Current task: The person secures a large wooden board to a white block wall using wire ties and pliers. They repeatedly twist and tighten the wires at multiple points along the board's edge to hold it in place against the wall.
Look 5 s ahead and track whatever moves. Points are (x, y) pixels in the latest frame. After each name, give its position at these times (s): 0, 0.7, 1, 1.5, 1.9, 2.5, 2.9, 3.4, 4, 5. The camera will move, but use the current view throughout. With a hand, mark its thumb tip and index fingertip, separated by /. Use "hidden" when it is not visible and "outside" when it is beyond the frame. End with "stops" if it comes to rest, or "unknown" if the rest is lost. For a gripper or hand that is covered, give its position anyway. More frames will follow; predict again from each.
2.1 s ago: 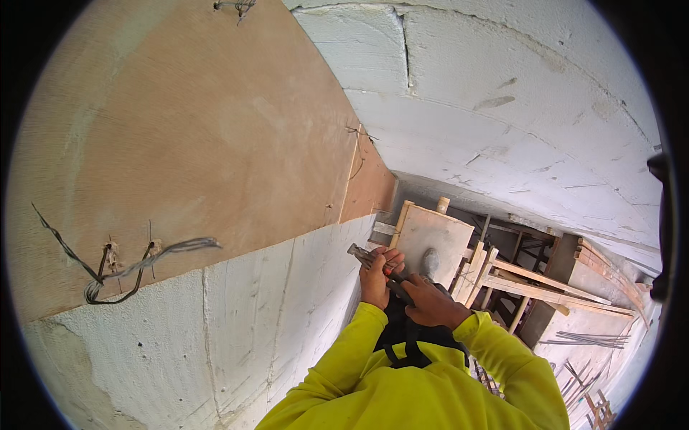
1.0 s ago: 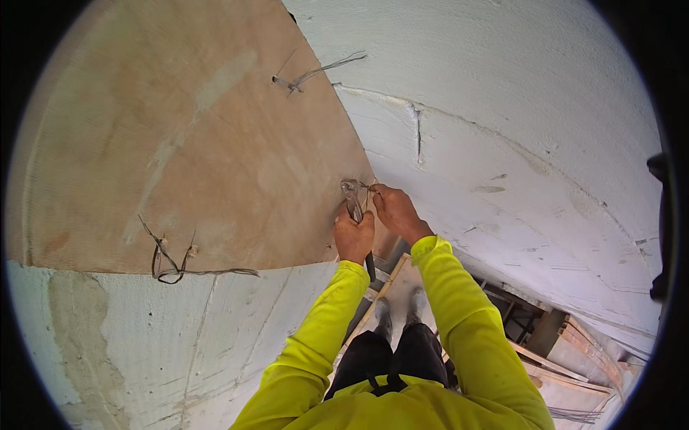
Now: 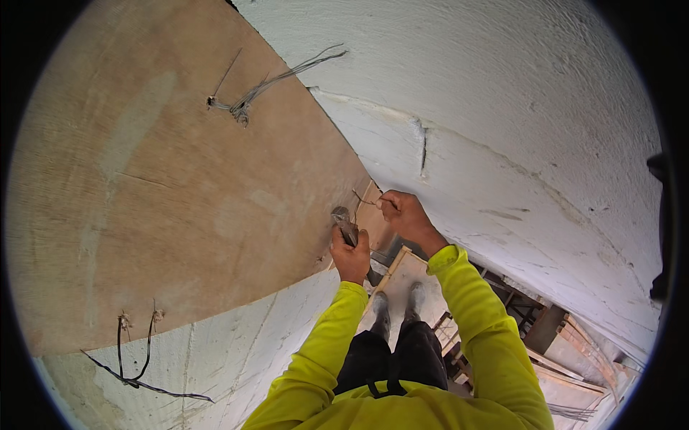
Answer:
pincer pliers with black and orange handles: (348, 231) (372, 250) (367, 273) (391, 249) (388, 228) (390, 225) (391, 228) (389, 223) (386, 229) (380, 249)
left hand: (362, 229)/(356, 228) (374, 234)/(374, 236) (375, 259)/(374, 259) (374, 235)/(385, 246) (369, 214)/(378, 224) (370, 214)/(380, 222) (354, 223)/(359, 236) (389, 202)/(393, 211) (387, 213)/(389, 215) (387, 236)/(377, 237)
right hand: (377, 204)/(378, 207) (360, 198)/(358, 212) (355, 206)/(367, 208) (391, 282)/(394, 266) (403, 247)/(396, 236) (406, 250)/(395, 241) (413, 270)/(409, 257) (409, 268)/(419, 244) (396, 274)/(401, 255) (393, 286)/(380, 273)

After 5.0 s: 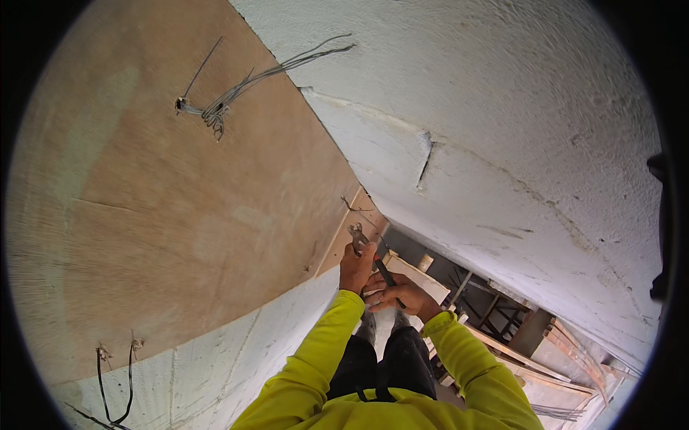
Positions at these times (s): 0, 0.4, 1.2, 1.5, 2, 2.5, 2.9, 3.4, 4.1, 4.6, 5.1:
pincer pliers with black and orange handles: (368, 258) (368, 233) (357, 222) (372, 227) (359, 241) (345, 247) (329, 249) (378, 229) (369, 232) (356, 252) (367, 239)
short grey tie wire: (353, 210) (347, 202) (344, 198) (344, 198) (342, 201) (338, 201) (336, 202) (340, 198) stops
left hand: (376, 244)/(365, 245) (382, 222)/(363, 228) (368, 221)/(360, 213) (380, 216)/(381, 220) (360, 234)/(368, 238) (344, 239)/(354, 235) (319, 294)/(306, 273) (381, 210)/(378, 219) (376, 221)/(378, 222) (357, 233)/(365, 237) (369, 220)/(370, 226)
right hand: (382, 296)/(368, 283) (398, 268)/(385, 260) (364, 251)/(364, 236) (384, 264)/(397, 243) (364, 288)/(358, 275) (339, 294)/(336, 290) (315, 290)/(311, 284) (390, 274)/(408, 249) (380, 272)/(389, 257) (360, 289)/(358, 283) (378, 281)/(386, 256)

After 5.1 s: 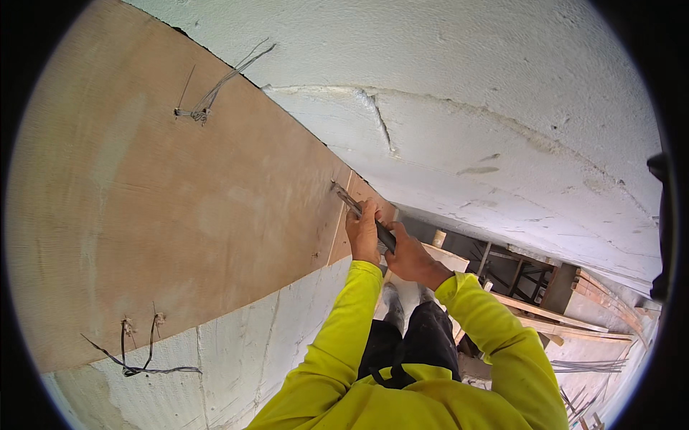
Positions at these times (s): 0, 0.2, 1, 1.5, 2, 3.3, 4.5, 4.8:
pincer pliers with black and orange handles: (366, 217) (368, 217) (373, 213) (375, 208) (361, 221) (370, 215) (414, 309) (324, 343)
left hand: (363, 199)/(367, 205) (369, 194)/(373, 203) (369, 190)/(375, 199) (375, 187)/(374, 200) (368, 207)/(364, 213) (371, 193)/(378, 200) (385, 295)/(396, 282) (324, 328)/(315, 324)
right hand: (385, 254)/(388, 230) (382, 253)/(391, 226) (401, 241)/(390, 240) (406, 227)/(397, 229) (379, 265)/(373, 253) (392, 243)/(388, 248) (439, 351)/(423, 326) (372, 379)/(349, 348)

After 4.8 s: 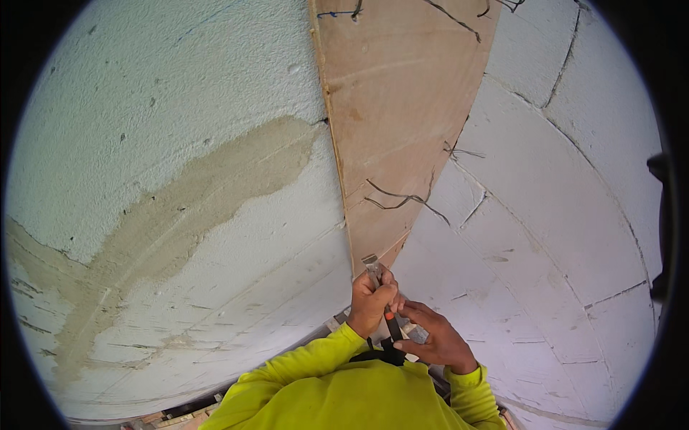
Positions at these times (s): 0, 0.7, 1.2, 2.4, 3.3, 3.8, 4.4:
pincer pliers with black and orange handles: (384, 301) (387, 234) (388, 227) (384, 270) (387, 263) (384, 240) (364, 273)
long dark two-legged tie wire: (407, 198) (407, 221) (423, 223) (402, 253) (418, 251) (400, 150) (380, 202)
left hand: (393, 290)/(389, 284) (401, 225)/(390, 226) (401, 225)/(401, 210) (388, 248)/(392, 222) (404, 241)/(403, 227) (399, 233)/(396, 229) (383, 257)/(385, 260)
right hand: (403, 340)/(401, 311) (417, 233)/(424, 235) (441, 225)/(444, 240) (413, 267)/(414, 261) (429, 274)/(430, 267) (452, 142)/(454, 140) (408, 212)/(410, 178)

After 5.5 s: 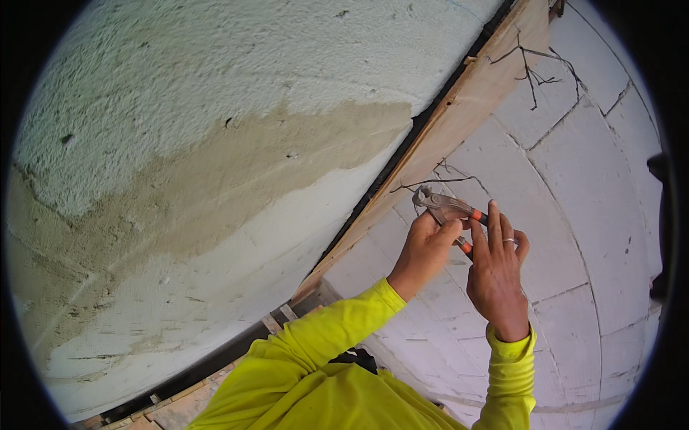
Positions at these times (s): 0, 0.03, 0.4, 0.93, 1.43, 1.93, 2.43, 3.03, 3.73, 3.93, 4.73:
pincer pliers with black and orange handles: (454, 215) (452, 215) (446, 211) (447, 230) (434, 231) (409, 219) (410, 246) (384, 243) (395, 242) (383, 243) (415, 229)
long dark two-legged tie wire: (422, 184) (420, 184) (423, 186) (423, 199) (412, 204) (392, 201) (379, 203) (371, 207) (393, 202) (381, 205) (382, 200)
left hand: (457, 224)/(469, 212) (455, 222)/(467, 209) (428, 222)/(442, 212) (402, 240)/(402, 241) (390, 246)/(393, 244) (382, 249)/(387, 244) (353, 243)/(367, 247) (400, 251)/(393, 249) (413, 249)/(404, 247) (401, 255)/(393, 244) (418, 240)/(430, 228)
right hand: (483, 255)/(479, 218) (484, 253)/(478, 215) (478, 243)/(468, 215) (475, 270)/(465, 247) (456, 263)/(450, 246) (422, 241)/(419, 231) (434, 283)/(427, 272) (381, 299)/(381, 279) (398, 312)/(396, 288) (388, 305)/(373, 285) (465, 243)/(468, 235)

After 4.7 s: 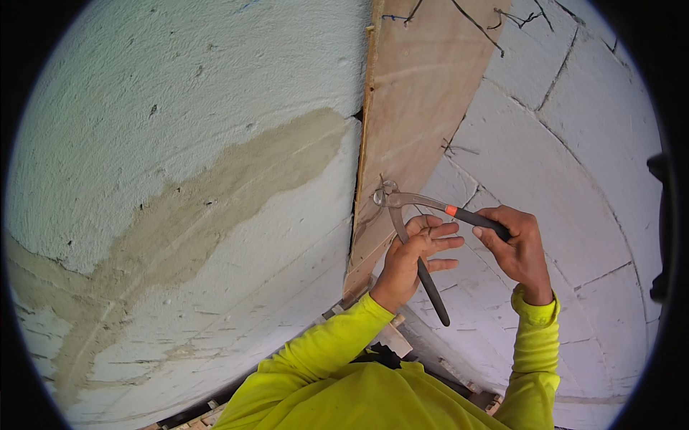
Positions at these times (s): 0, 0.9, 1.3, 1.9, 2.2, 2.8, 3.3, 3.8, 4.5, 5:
pincer pliers with black and orange handles: (422, 224) (402, 224) (393, 225) (398, 251) (400, 252) (392, 235) (395, 247) (396, 236) (383, 236) (394, 239)
long dark two-legged tie wire: (382, 198) (379, 198) (374, 203) (393, 201) (394, 204) (387, 209) (373, 201) (370, 204) (365, 213) (369, 199)
left hand: (426, 235)/(441, 219) (418, 221)/(420, 218) (401, 251)/(400, 217) (360, 276)/(399, 263) (380, 259)/(425, 238) (409, 242)/(405, 226) (403, 239)/(424, 237) (409, 231)/(418, 225) (396, 232)/(403, 223) (401, 250)/(407, 226)
right hand: (480, 232)/(483, 222) (422, 270)/(429, 225) (406, 262)/(408, 224) (435, 319)/(391, 305) (436, 306)/(385, 315) (397, 267)/(397, 235) (417, 320)/(386, 307) (410, 291)/(424, 248) (385, 266)/(394, 234) (406, 305)/(399, 270)

